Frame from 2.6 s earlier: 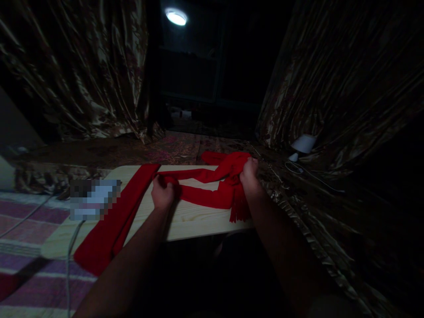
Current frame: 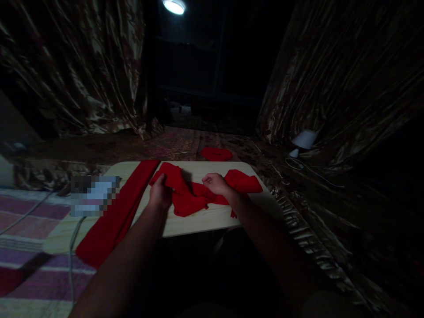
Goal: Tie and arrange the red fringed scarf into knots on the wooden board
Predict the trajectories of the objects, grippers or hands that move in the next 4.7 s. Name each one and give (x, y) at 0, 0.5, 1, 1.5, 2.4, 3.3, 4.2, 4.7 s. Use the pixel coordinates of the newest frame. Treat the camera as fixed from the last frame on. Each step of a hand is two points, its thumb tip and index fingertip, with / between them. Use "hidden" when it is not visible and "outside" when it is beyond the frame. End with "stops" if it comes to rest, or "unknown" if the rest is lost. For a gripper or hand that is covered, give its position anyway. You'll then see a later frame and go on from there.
red fringed scarf: (195, 194) (189, 197) (195, 171) (192, 202) (188, 199) (191, 207) (194, 180) (200, 175)
left hand: (166, 175)/(170, 171) (164, 175)/(176, 171) (157, 173)/(166, 167) (160, 176)/(170, 169) (154, 176)/(167, 169) (153, 177)/(165, 168) (152, 176)/(164, 168) (162, 176)/(171, 171)
right hand: (204, 183)/(201, 183) (186, 187)/(190, 185) (214, 173)/(210, 170) (195, 192)/(191, 187) (197, 217)/(190, 210) (208, 234)/(207, 223) (228, 164)/(226, 165) (239, 169)/(243, 166)

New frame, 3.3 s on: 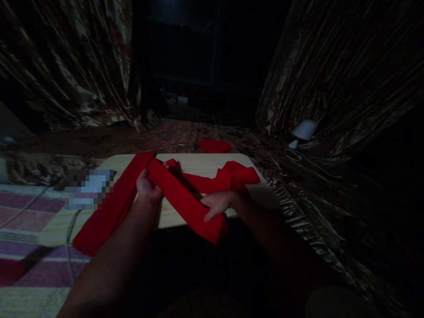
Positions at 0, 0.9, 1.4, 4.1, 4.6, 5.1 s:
red fringed scarf: (187, 199) (191, 172) (197, 167) (197, 161) (193, 179) (198, 178)
left hand: (148, 169)/(160, 161) (147, 169)/(160, 160) (157, 168)/(166, 163) (162, 163)/(166, 160) (171, 164)/(169, 158) unknown
right hand: (205, 224)/(204, 214) (225, 155)/(223, 157) (237, 160)/(241, 157) (174, 197)/(165, 188) (202, 185)/(193, 178) (213, 191)/(202, 189)

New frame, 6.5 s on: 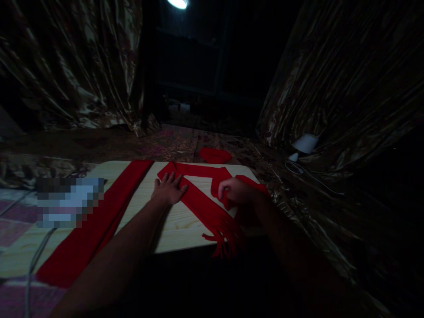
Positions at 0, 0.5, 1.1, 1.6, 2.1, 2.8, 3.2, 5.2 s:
red fringed scarf: (212, 199) (215, 198) (216, 198) (203, 203) (211, 197) (212, 197) (210, 183) (175, 208)
left hand: (187, 185)/(181, 174) (188, 185)/(181, 174) (188, 185)/(181, 174) (183, 181)/(185, 177) (192, 191)/(195, 188) (189, 194)/(194, 188) (187, 185)/(192, 189) unknown
right hand: (229, 197)/(220, 197) (218, 187)/(221, 189) (211, 175)/(208, 170) (200, 191)/(195, 185) unknown

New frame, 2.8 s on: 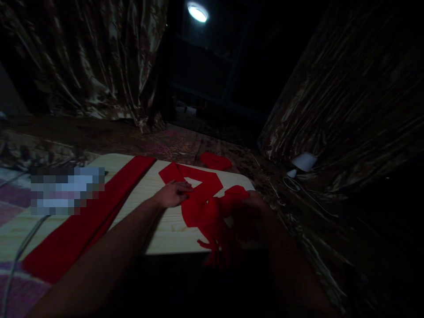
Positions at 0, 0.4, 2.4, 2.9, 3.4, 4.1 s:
red fringed scarf: (209, 203) (210, 189) (172, 209) (162, 210) (175, 203) (182, 208)
left hand: (187, 197)/(193, 191) (187, 188)/(191, 192) unknown
right hand: (239, 203)/(240, 200) (233, 176)/(230, 166) (195, 197)/(198, 186) (195, 197)/(198, 186) (195, 197)/(198, 186) (186, 198)/(177, 208)

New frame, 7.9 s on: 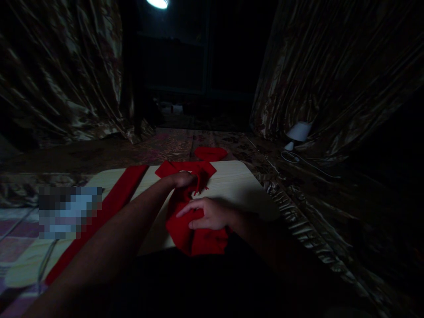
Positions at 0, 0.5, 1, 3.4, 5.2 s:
red fringed scarf: (189, 199) (182, 206) (197, 176) (204, 180) (202, 191)
left hand: (197, 175)/(193, 181) (199, 180)/(192, 186) (191, 165)/(195, 174) (199, 200)/(201, 200) (191, 196)/(191, 184)
right hand: (188, 232)/(177, 223) (181, 257)/(173, 245) (220, 184)/(219, 184) (208, 181)/(206, 178) (226, 201)/(228, 198)

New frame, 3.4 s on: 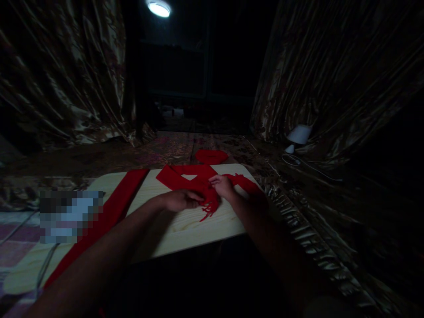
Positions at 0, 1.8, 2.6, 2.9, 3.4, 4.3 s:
red fringed scarf: (204, 184) (202, 194) (205, 193) (207, 198) (206, 197) (206, 193)
left hand: (199, 204)/(201, 204) (192, 199)/(191, 188) (191, 199)/(190, 187) (191, 199)/(190, 188) (191, 198)/(190, 187) (195, 202)/(192, 186)
right hand: (208, 185)/(206, 181) (226, 205)/(228, 202) (206, 207)/(208, 201) (220, 221)/(221, 216) (226, 220)/(224, 219) (216, 215)/(212, 202)

